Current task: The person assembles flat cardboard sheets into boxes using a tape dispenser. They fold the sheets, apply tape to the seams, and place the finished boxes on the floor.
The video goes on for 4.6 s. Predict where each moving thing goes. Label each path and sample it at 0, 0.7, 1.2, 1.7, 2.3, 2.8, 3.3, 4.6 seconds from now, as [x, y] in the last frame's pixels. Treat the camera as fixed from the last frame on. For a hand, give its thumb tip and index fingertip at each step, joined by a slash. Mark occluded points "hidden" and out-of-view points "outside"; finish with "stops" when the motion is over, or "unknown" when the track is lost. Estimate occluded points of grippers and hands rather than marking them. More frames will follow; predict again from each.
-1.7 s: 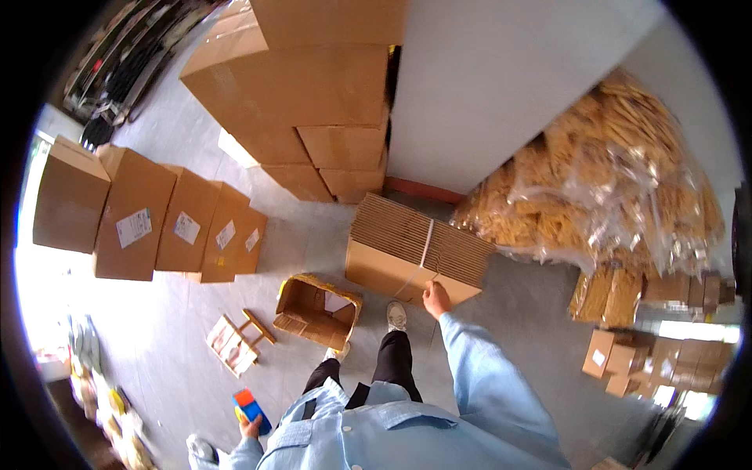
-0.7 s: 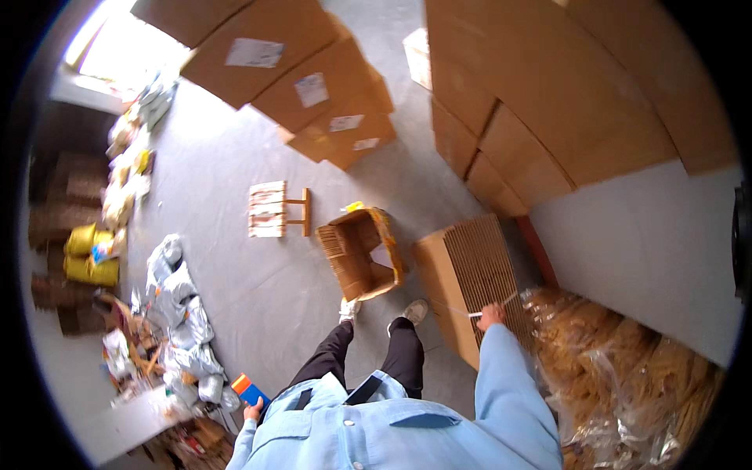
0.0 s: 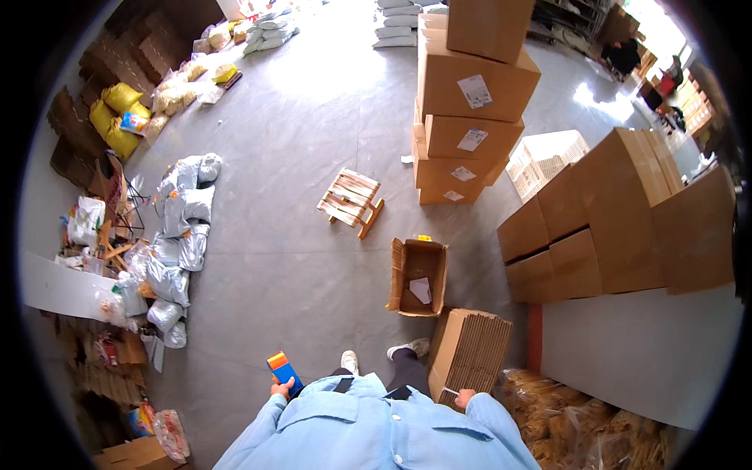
bundle of flat cardboard sheets: [470, 356] [431, 374] [421, 361] [361, 300] [324, 205] [325, 162] [321, 114] [354, 114]
blue and orange tape dispenser: [284, 374] [265, 383] [253, 344] [246, 302] [227, 275] [230, 244] [224, 172] [241, 168]
white plastic strap: [452, 392] hidden hidden [375, 365] [347, 214] [345, 155] [330, 117] hidden
left hand: [294, 376]/[286, 379] [269, 389]/[260, 393] [257, 348]/[254, 349] [248, 304]/[246, 307] [230, 272]/[226, 274] [235, 238]/[232, 245] [227, 171]/[224, 174] [245, 164]/[242, 177]
right hand: [453, 400]/[460, 398] [408, 419]/[415, 421] [393, 411]/[403, 417] [326, 367]/[343, 376] [305, 245]/[319, 250] [311, 178]/[320, 183] [295, 136]/[305, 138] [359, 119]/[366, 123]

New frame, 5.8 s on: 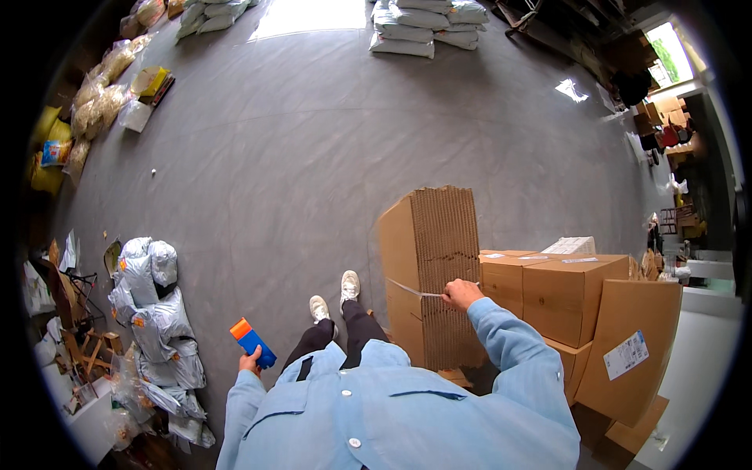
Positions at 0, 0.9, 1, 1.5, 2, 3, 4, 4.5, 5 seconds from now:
bundle of flat cardboard sheets: [432, 276] [430, 250] stops
blue and orange tape dispenser: [253, 343] [263, 339] [270, 328] [312, 315] [382, 275] [389, 246] [467, 283] [460, 272] [441, 264]
white plastic strap: [425, 294] [439, 258] [439, 258] [439, 258] [439, 258] [439, 258] [453, 245] [444, 246] [425, 253]
left hand: [259, 346]/[255, 346] [270, 342]/[268, 343] [277, 333]/[274, 333] [313, 320]/[321, 319] [316, 336]/[306, 325] [301, 320]/[299, 313] [443, 257]/[443, 244] [430, 252]/[429, 250] [422, 257]/[420, 253]
right hand: [443, 297]/[450, 297] [427, 300]/[427, 297] [412, 315]/[411, 312] [319, 326]/[321, 317] [381, 288]/[392, 278] [384, 260]/[394, 254] [459, 291]/[472, 292] [456, 284]/[469, 277] [441, 275]/[452, 264]

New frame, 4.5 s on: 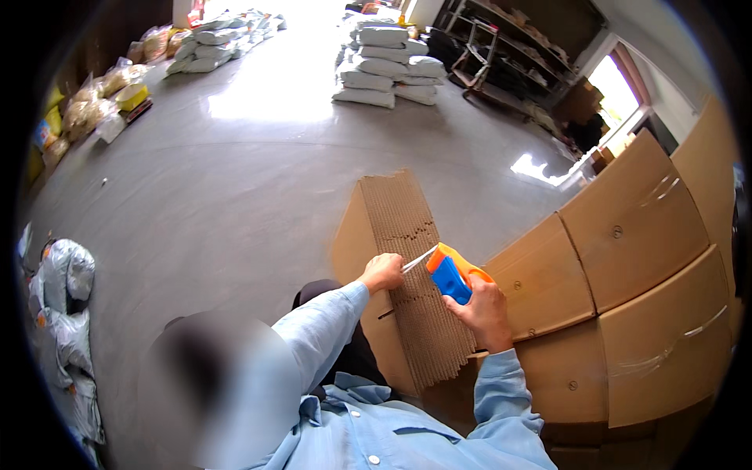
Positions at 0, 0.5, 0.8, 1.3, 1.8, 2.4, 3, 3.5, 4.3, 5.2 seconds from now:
blue and orange tape dispenser: [452, 275] [417, 264] [411, 259] [414, 253] [411, 261] [405, 271] [413, 253] [409, 279] stops
white plastic strap: [417, 260] [389, 267] [385, 266] [388, 265] [385, 266] [383, 268] [382, 260] stops
left hand: [397, 272]/[395, 272] [384, 274]/[380, 272] [380, 271]/[377, 272] [385, 269]/[383, 271] [378, 264]/[382, 269] [375, 266]/[379, 272] [373, 263]/[376, 271] stops
right hand: [448, 296]/[467, 282] [420, 284]/[435, 265] [414, 271]/[429, 250] [409, 261]/[427, 242] [407, 269]/[426, 249] [408, 284]/[421, 265] [413, 260]/[434, 245] [411, 288]/[425, 268] [409, 292]/[422, 273] [412, 293]/[427, 275]

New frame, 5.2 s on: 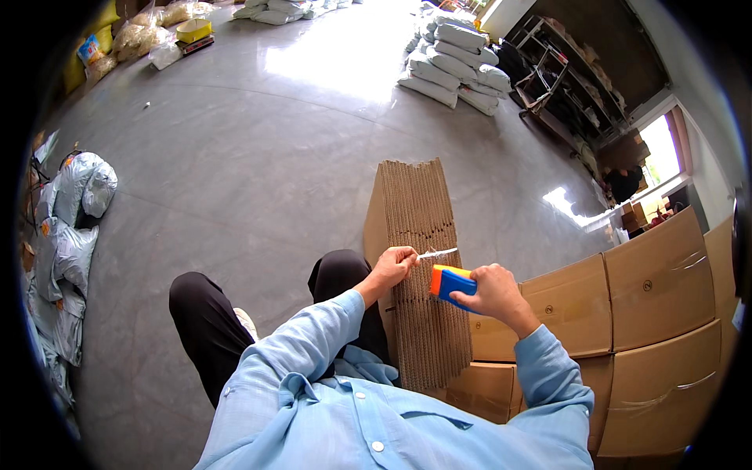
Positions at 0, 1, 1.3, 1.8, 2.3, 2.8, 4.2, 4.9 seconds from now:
blue and orange tape dispenser: [455, 286] [449, 271] [455, 269] [452, 254] [456, 253] [471, 259] [396, 195] [264, 292]
brown cardboard box (folded from a flat sheet): hidden hidden hidden hidden hidden [404, 269] [217, 193] [233, 310]
white plastic strap: [435, 254] [420, 262] [416, 247] [388, 315] hidden hidden hidden hidden
left hand: [416, 256]/[417, 266] [414, 257]/[415, 265] [408, 252]/[409, 262] [381, 293]/[393, 269] [402, 303]/[423, 278] [408, 305]/[431, 284] [212, 196]/[213, 199] [184, 245]/[174, 239]
right hand: [457, 295]/[473, 282] [451, 287]/[468, 274] [456, 281]/[474, 270] [457, 260]/[461, 267] [454, 261]/[457, 264] [465, 265]/[478, 269] [373, 227]/[388, 200] [264, 333]/[283, 294]

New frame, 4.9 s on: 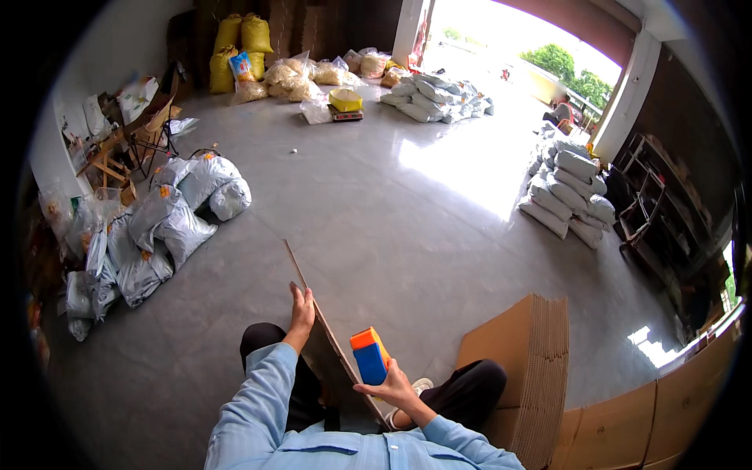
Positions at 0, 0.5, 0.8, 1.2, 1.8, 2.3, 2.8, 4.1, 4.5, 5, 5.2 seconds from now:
blue and orange tape dispenser: [370, 356] [395, 347] [416, 340] [415, 291] [436, 379] [368, 357] [451, 308] [367, 343] [368, 344] [361, 340] [370, 353]
brown cardboard box (folded from a flat sheet): [333, 358] [343, 352] [346, 342] [372, 341] [368, 354] [373, 356] [377, 348] [363, 361] stops
left hand: [310, 289]/[301, 279] [308, 292]/[292, 282] [314, 320]/[308, 316] [353, 372]/[336, 349] [325, 328]/[328, 308] [307, 363]/[314, 344] [345, 344]/[329, 301] [333, 308]/[330, 304] [348, 315]/[349, 325] [344, 313]/[345, 317] [325, 295]/[321, 299]
right hand: [356, 387]/[383, 364] [380, 371]/[407, 353] [401, 358]/[425, 347] [403, 310]/[425, 300] [414, 399]/[431, 375] [362, 375]/[376, 359] [456, 311]/[448, 308] [378, 345]/[375, 353] [379, 347]/[376, 353] [372, 349]/[373, 348] [379, 361]/[383, 358]

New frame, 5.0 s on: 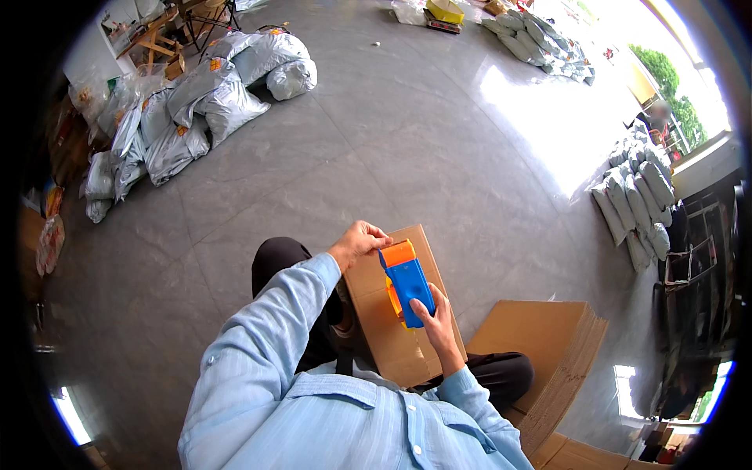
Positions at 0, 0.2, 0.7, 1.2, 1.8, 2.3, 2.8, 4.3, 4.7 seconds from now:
blue and orange tape dispenser: [405, 283] [411, 301] [408, 310] [412, 306] [431, 372] [415, 297] [412, 324] [461, 281] [500, 237]
brown cardboard box (folded from a flat sheet): [402, 307] [402, 307] [395, 309] [398, 304] [399, 296] [380, 226] hidden [407, 228] [441, 148]
left hand: [394, 240]/[393, 245] [376, 210]/[370, 213] [373, 246]/[366, 248] [385, 230]/[377, 249] [389, 233]/[382, 210] [381, 222]/[376, 191] unknown
right hand: [416, 300]/[416, 294] [418, 315]/[421, 309] [414, 324]/[417, 321] [420, 321]/[420, 319] [433, 385]/[439, 385] [425, 313]/[424, 308] [405, 317]/[417, 329] [448, 272]/[450, 271] [478, 246]/[493, 248]

